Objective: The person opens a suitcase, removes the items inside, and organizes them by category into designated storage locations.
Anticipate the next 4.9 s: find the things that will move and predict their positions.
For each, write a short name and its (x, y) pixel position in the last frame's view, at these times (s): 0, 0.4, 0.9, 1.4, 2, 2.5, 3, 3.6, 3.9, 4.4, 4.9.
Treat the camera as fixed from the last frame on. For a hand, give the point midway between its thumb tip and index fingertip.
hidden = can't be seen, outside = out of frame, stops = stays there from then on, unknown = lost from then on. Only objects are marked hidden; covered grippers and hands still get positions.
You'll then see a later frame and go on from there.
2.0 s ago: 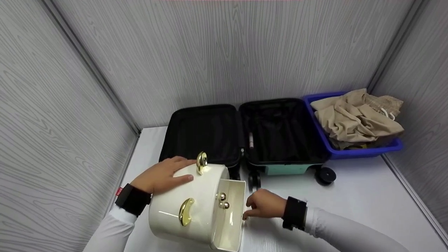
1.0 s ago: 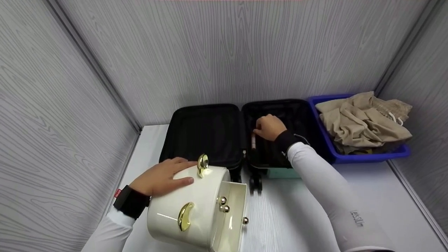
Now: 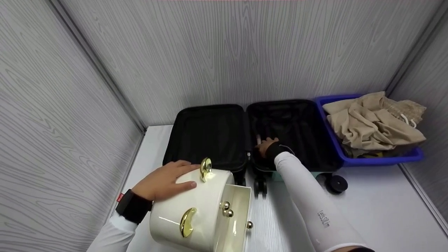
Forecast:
pink lip gloss tube: (259, 141) (257, 142) (260, 141) (256, 158) (238, 218) (238, 229) (241, 226) (242, 224) (242, 224) hidden hidden
right hand: (256, 147) (259, 147) (261, 136) (257, 151) (239, 209) (237, 218) (237, 211) (252, 221) (248, 224) (236, 220) (229, 219)

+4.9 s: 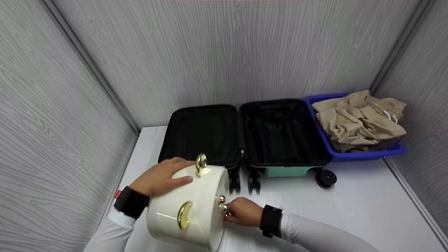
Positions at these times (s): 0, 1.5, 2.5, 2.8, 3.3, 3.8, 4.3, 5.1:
cream cosmetic box with gold handles and drawers: (188, 207) (189, 205) (171, 208) (166, 208) (155, 214) (138, 212) (132, 212) (121, 210)
left hand: (192, 167) (185, 184) (177, 211) (167, 216) (153, 217) (127, 217) (128, 210) (119, 204)
right hand: (224, 215) (220, 169) (203, 177) (200, 180) (192, 190) (200, 189) (239, 161) (262, 159)

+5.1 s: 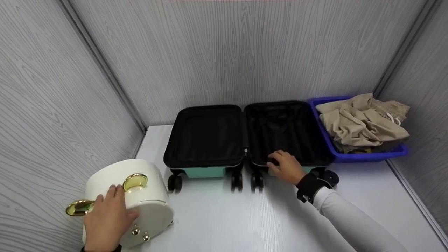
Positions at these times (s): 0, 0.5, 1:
cream cosmetic box with gold handles and drawers: (129, 202) (125, 175) (131, 155)
left hand: (127, 196) (114, 166) (123, 144)

